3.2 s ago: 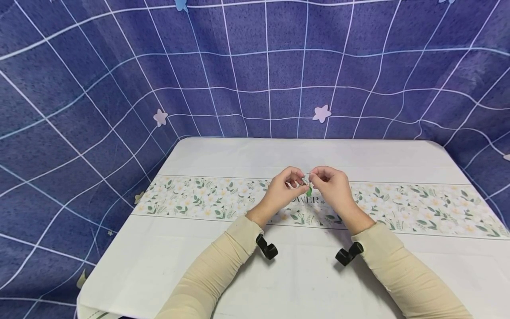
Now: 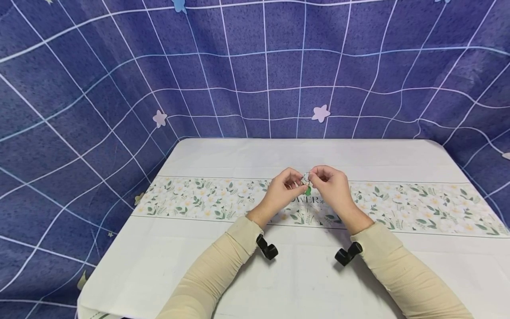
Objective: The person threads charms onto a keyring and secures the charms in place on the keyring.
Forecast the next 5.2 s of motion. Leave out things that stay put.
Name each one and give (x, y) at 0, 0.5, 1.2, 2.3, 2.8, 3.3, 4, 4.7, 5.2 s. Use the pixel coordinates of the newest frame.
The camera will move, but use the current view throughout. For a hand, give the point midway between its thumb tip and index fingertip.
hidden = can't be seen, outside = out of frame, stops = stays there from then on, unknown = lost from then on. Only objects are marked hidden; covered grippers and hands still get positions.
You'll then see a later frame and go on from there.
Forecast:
metal keyring with green charm: (308, 182) (308, 181) (307, 178) (298, 183) (296, 182) (296, 178) (300, 179) (299, 195) (300, 198)
left hand: (300, 182) (301, 184) (293, 178) (292, 173) (291, 172) (286, 170) (280, 174) (281, 190) (280, 194)
right hand: (305, 175) (306, 174) (308, 172) (293, 186) (289, 192) (296, 188) (309, 181) (310, 195) (310, 198)

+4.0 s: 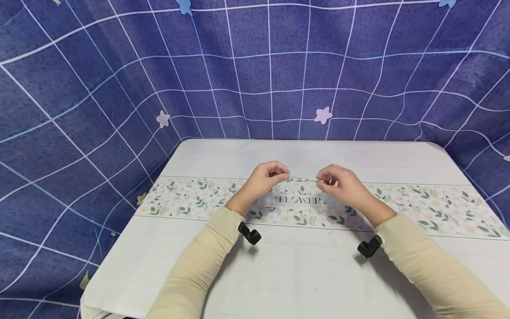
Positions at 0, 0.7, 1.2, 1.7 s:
metal keyring with green charm: (303, 180) (302, 196) stops
left hand: (283, 174) (283, 191) (283, 195) (284, 195)
right hand: (312, 182) (313, 196) (312, 199) (312, 200)

